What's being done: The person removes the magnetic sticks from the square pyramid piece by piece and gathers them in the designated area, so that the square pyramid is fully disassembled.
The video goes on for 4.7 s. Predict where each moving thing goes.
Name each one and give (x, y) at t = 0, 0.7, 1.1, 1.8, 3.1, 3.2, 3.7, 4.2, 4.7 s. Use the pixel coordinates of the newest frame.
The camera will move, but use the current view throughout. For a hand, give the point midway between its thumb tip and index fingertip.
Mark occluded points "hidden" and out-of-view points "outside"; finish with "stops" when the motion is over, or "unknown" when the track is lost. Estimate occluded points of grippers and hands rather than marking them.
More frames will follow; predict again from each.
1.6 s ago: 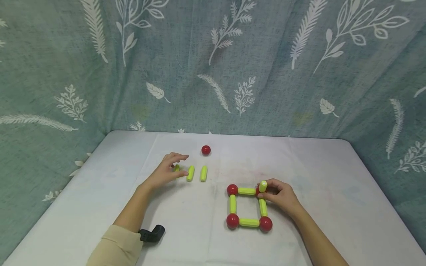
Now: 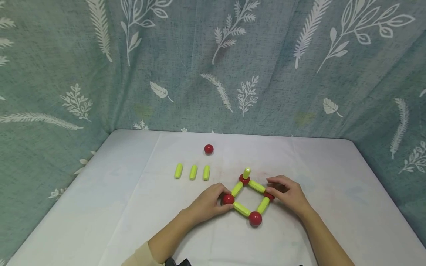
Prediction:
lime green magnetic stick: (246, 173) (243, 180) (242, 181) (242, 178) (210, 180) (204, 179) (174, 175) (164, 172) (164, 171)
red magnetic ball: (244, 180) (240, 186) (240, 188) stops
lime green magnetic stick: (237, 189) (239, 199) (238, 202) stops
red magnetic ball: (228, 200) (237, 215) (237, 217) (239, 222) stops
lime green magnetic stick: (242, 210) (254, 217) (253, 219) stops
red magnetic ball: (256, 219) (270, 220) stops
left hand: (224, 201) (229, 206) (235, 180) (237, 177) (203, 179) (198, 179) (168, 175) (158, 171) (158, 169)

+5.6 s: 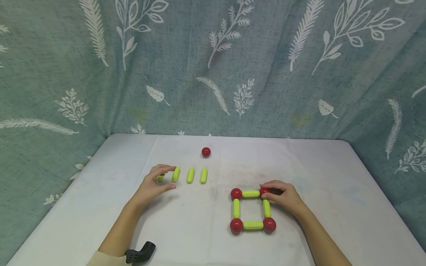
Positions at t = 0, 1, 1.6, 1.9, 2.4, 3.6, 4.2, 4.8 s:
red magnetic ball: (236, 194) (237, 193) (236, 193) (234, 192) (237, 183) (196, 155) (193, 151) (192, 152)
left hand: (168, 176) (232, 189) (235, 195) (234, 194) (234, 184) (191, 153) (188, 150) (186, 150)

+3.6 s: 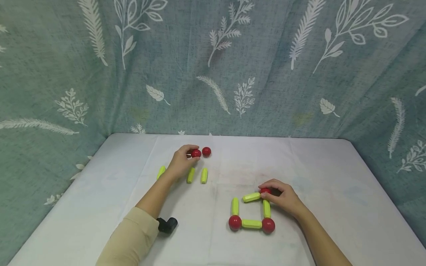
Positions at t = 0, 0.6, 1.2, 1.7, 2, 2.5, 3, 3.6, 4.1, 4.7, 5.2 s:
lime green magnetic stick: (251, 197) (251, 197) (251, 197) (251, 197) (251, 197) (251, 197) (251, 197) (251, 196) (252, 195) (233, 187) (214, 195)
left hand: (192, 153) (188, 150) (186, 150) (187, 150) (185, 148) (195, 154) (225, 187) (248, 197) (247, 195) (227, 184) (210, 194)

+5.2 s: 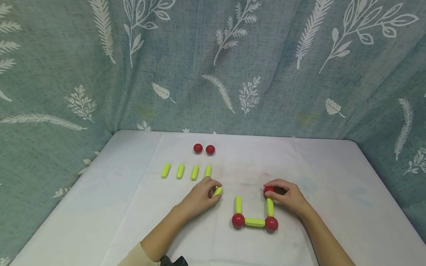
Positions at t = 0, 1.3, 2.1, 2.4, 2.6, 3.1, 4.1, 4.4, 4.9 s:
lime green magnetic stick: (218, 192) (204, 195) stops
lime green magnetic stick: (238, 205) (238, 205) (240, 210) (240, 211) (241, 214) (241, 219) (224, 224) (218, 224) (206, 207)
red magnetic ball: (238, 220) (238, 220) (241, 222) (243, 226) (246, 229) stops
lime green magnetic stick: (255, 222) (255, 222) (257, 223) (260, 225) stops
red magnetic ball: (272, 224) (272, 224) (274, 224) (276, 224) stops
left hand: (214, 192) (200, 198) (232, 213) (236, 224) (238, 226) (238, 224) (223, 228) (213, 232) (201, 213)

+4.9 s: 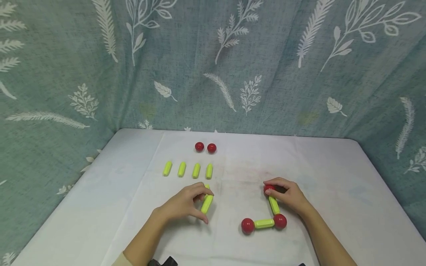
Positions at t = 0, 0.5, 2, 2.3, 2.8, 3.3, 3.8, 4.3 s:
lime green magnetic stick: (207, 204) (193, 189) stops
red magnetic ball: (248, 225) (248, 225) (248, 225) (248, 225) (248, 225) (248, 227) (246, 222) (240, 217)
left hand: (202, 210) (190, 192) (191, 191) (200, 192) (234, 219) (247, 232) (243, 228) (239, 223)

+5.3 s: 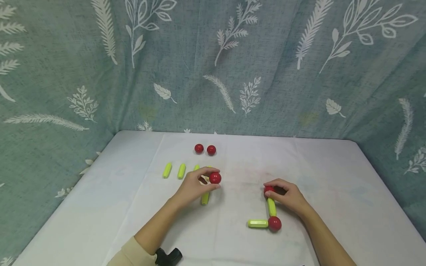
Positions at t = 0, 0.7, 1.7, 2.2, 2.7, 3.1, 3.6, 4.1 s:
red magnetic ball: (215, 178) (189, 153) (187, 148) stops
left hand: (212, 178) (184, 152) (180, 146) (180, 145) (178, 146) (186, 151) (213, 169) (242, 199)

